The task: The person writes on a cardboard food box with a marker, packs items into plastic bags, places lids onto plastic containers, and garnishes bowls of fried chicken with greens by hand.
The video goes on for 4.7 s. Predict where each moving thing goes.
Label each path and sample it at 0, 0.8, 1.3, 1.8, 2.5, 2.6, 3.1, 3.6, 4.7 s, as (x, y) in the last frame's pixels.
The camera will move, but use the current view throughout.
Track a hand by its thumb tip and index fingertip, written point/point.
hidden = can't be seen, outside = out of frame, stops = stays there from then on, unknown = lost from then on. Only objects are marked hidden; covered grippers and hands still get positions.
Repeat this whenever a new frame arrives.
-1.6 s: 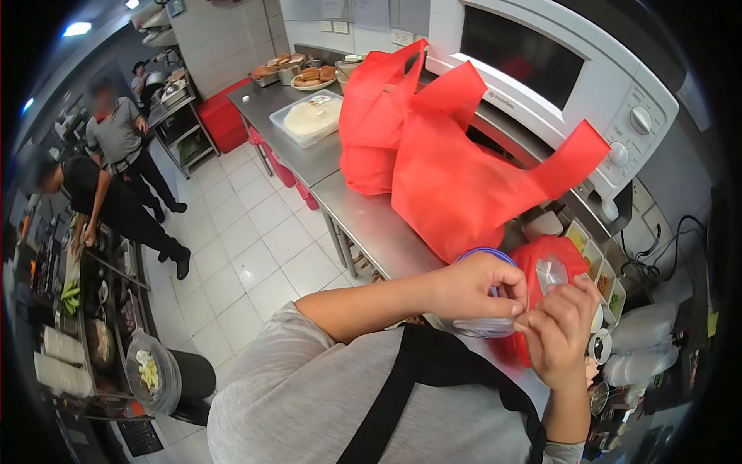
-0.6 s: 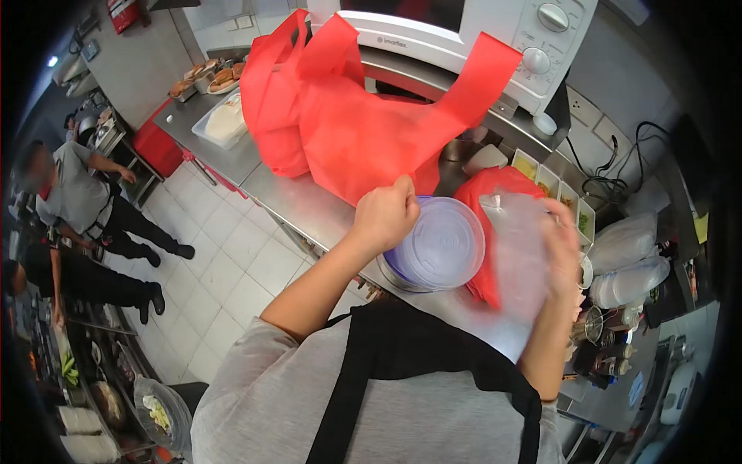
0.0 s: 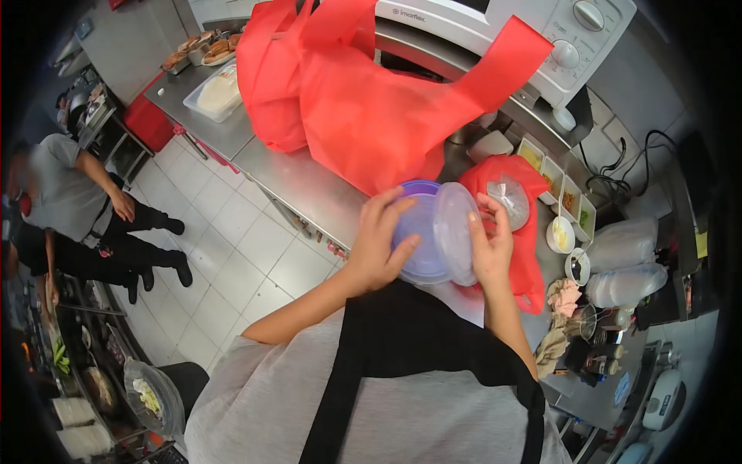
clear round plastic lid: (422, 241) (430, 185) (527, 193) (536, 223) hidden hidden hidden hidden hidden
stack of clear plastic lids: (457, 233) (417, 191) (517, 190) (512, 206) stops
left hand: (418, 243)/(407, 202) (408, 191)/(403, 141) (525, 174)/(524, 164) (511, 234)/(538, 216) (485, 406)/(544, 368) (492, 425)/(547, 389) (506, 446)/(544, 409) (496, 448)/(537, 417) unknown
right hand: (472, 217)/(479, 200) (483, 226)/(510, 205) (493, 360)/(507, 358) (463, 349)/(476, 347) (536, 353)/(550, 350) (543, 354)/(557, 351) (553, 380)/(562, 376) (555, 375)/(562, 372) unknown

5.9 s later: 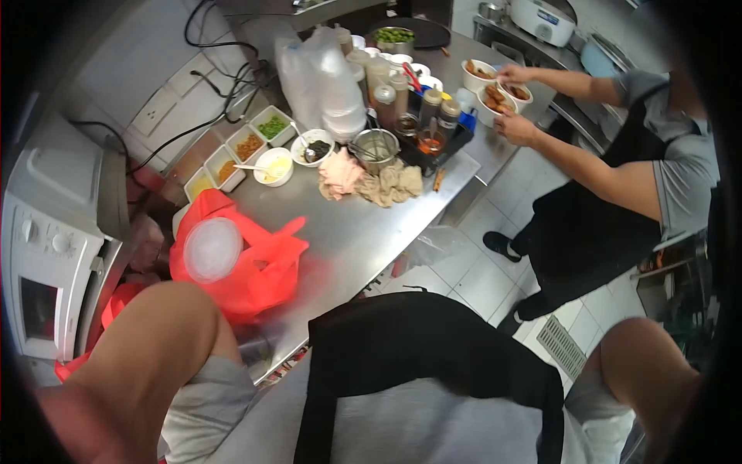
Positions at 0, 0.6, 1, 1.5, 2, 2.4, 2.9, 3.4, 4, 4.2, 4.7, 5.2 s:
white bowl of fried chicken: (499, 101) (499, 101) (499, 101) (499, 101) (499, 101) (499, 101) (514, 104) (444, 142) (345, 213) (345, 213) (349, 214) (351, 239)
metal tongs: (369, 148) (369, 148) (369, 148) (369, 148) (369, 148) (369, 148) (369, 148) (369, 148) (369, 148) (369, 148) (380, 137) (376, 145)

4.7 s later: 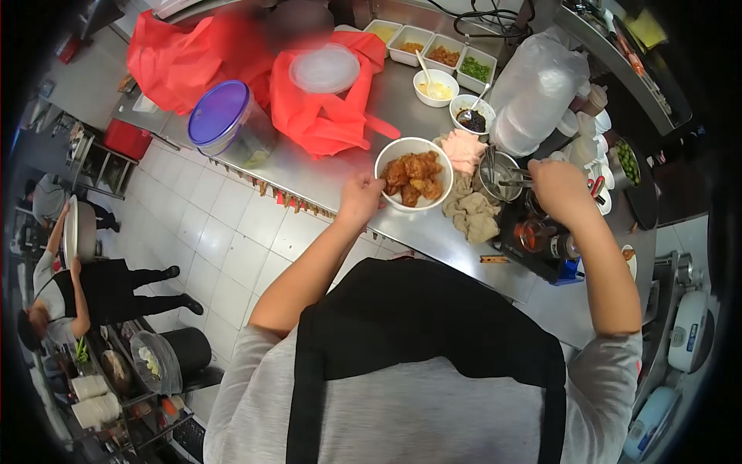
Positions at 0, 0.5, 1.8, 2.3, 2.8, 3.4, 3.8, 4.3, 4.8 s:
white bowl of fried chicken: (413, 175) (391, 188) (373, 197) (388, 190) (405, 162) (395, 119) stops
white bowl of fried chicken: (627, 260) (627, 260) (627, 260) (627, 260) (627, 260) (627, 260) (616, 268) (647, 271) (384, 188)
white bowl of fried chicken: (618, 315) (618, 315) (618, 315) (618, 315) (618, 315) (618, 315) (611, 319) (632, 330) (459, 195)
pink cloth: (461, 150) (461, 150) (386, 149) (452, 193) (448, 215) (453, 204) (453, 204) (453, 204) hidden
left hand: (383, 181)/(381, 191) (355, 186)/(353, 191) (358, 158)/(356, 159) (375, 147)/(377, 138) (385, 128)/(388, 123) (373, 132)/(372, 117) (364, 164)/(361, 151) (354, 179)/(359, 173) (316, 136)/(320, 107)
right hand: (537, 182)/(538, 177) (520, 179)/(519, 173) (397, 173)/(387, 166) (453, 167)/(444, 164) (463, 199)/(460, 193) (621, 294)/(628, 290) (617, 290)/(613, 291) (651, 314)/(651, 310) (451, 216)/(443, 207)

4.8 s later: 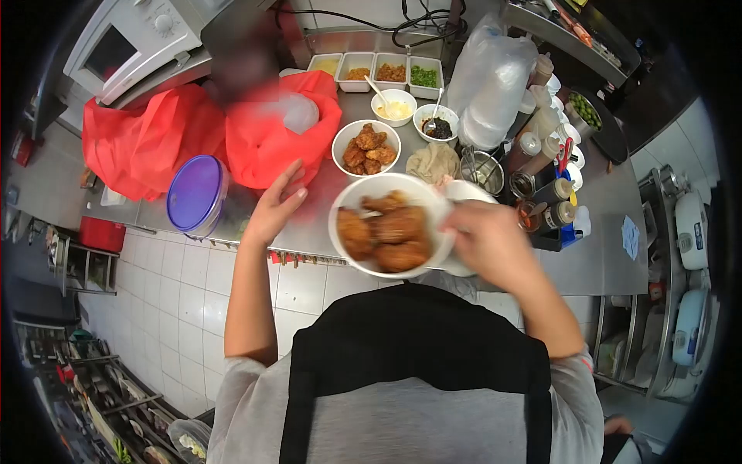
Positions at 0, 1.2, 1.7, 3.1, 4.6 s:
white bowl of fried chicken: (391, 226) (317, 218) (317, 218) (300, 233) (306, 223)
white bowl of fried chicken: (467, 215) (400, 244) (405, 242) (409, 205) (409, 205)
pink cloth: hidden (446, 209) (434, 201) (341, 264) (345, 258)
left hand: (305, 192)/(297, 162) (367, 250)/(362, 256) (367, 235)/(361, 239) (293, 197)/(298, 190) (303, 191)/(306, 188)
right hand: (461, 233)/(452, 228) (459, 198)/(463, 193) (441, 219)/(437, 216) (318, 212)/(308, 207) (333, 218)/(326, 211)

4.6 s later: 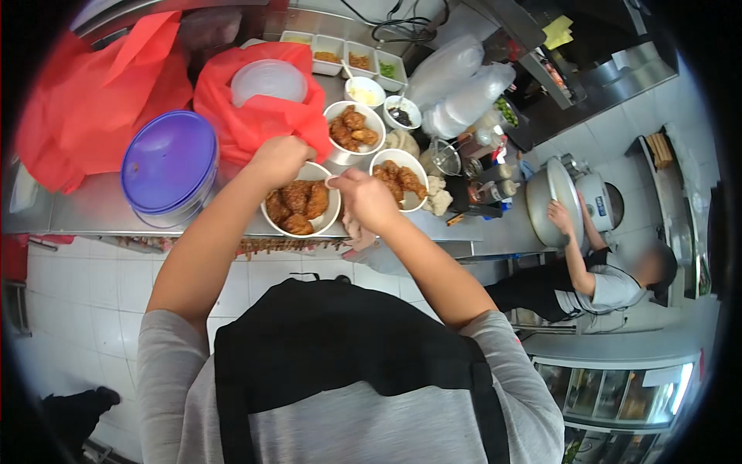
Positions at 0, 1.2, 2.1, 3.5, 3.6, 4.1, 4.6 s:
purple round lid: (169, 161) (169, 161) (169, 161) (189, 216) (189, 220) (225, 249) (216, 269)
clear plastic tub of greens: (185, 197) (185, 197) (185, 197) (186, 236) (184, 235) (200, 242) (183, 207)
white bowl of fried chicken: (300, 201) (306, 185) (317, 184) stops
pink cloth: (358, 232) (361, 247) (501, 234) stops
left hand: (298, 165)/(300, 162) (273, 161)/(277, 152) (281, 216)/(265, 203) (154, 153)/(171, 155) (163, 151)/(182, 154) (215, 149)/(232, 158) (174, 158)/(193, 160)
right hand: (345, 193)/(336, 186) (407, 218)/(396, 214) (531, 233)/(532, 231) (178, 171)/(184, 159) (178, 174)/(187, 162) (175, 196)/(207, 170) (195, 270)/(206, 217)

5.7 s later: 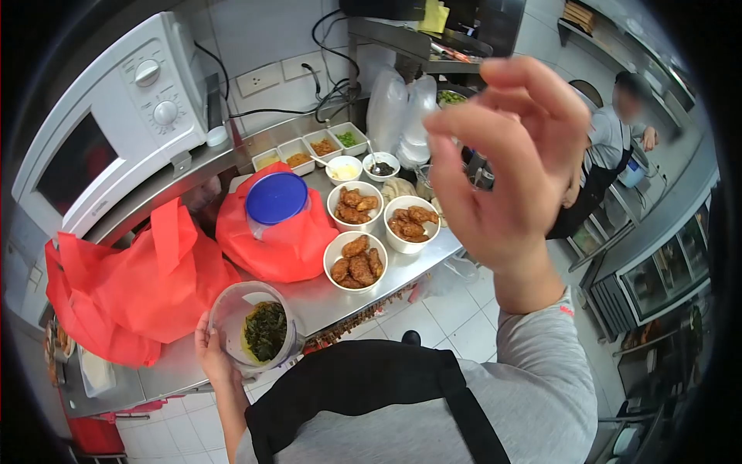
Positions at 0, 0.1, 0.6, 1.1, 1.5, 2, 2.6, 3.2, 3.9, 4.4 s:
clear plastic tub of greens: (253, 327) (253, 323) (267, 310) (282, 298) (277, 288) (275, 282) (262, 289) stops
handful of leafy greens: hidden hidden hidden hidden (268, 292) (269, 262) (354, 246) (358, 240) (353, 252) (351, 260)
left hand: (214, 330)/(207, 313) (214, 325)/(208, 307) (229, 310)/(231, 291) (242, 308)/(240, 275) (241, 303)/(236, 270) (238, 292)/(231, 263) (225, 299)/(216, 271) stops
right hand: (468, 107)/(467, 81) (507, 91)/(504, 72) (382, 234)/(364, 224) (275, 308)/(262, 303) (273, 292)/(261, 288) (274, 269)/(267, 256) (366, 248)/(352, 238) (368, 233)/(363, 226) (353, 244)/(348, 238) (351, 248)/(349, 245)

